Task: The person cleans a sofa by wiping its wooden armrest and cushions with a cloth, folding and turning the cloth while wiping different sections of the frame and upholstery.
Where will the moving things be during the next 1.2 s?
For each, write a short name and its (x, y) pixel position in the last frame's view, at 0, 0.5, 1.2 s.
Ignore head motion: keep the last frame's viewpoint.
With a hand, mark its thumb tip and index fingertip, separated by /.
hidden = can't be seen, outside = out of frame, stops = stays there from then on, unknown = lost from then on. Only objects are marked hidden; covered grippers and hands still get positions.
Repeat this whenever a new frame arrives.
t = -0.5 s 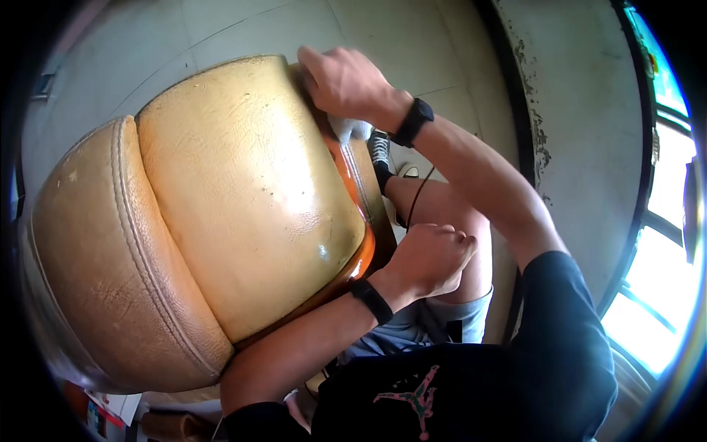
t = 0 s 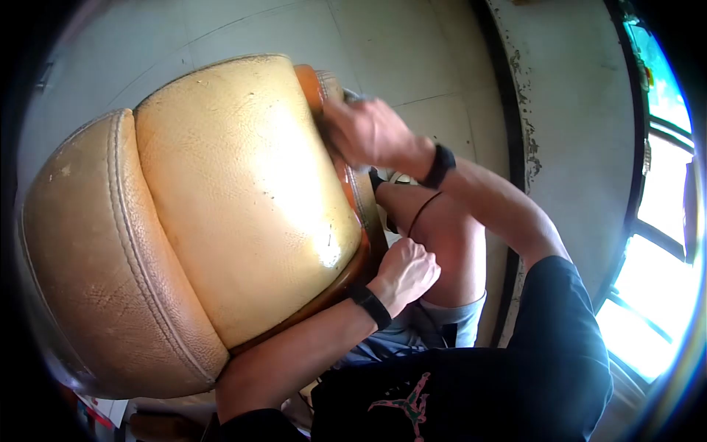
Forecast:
grey cleaning cloth: (351, 99) (366, 124) (370, 140)
left hand: (420, 271)/(412, 276) (413, 272)/(408, 275) (403, 271)/(395, 276)
right hand: (331, 121)/(335, 115) (334, 154)/(334, 144) (338, 170)/(339, 161)

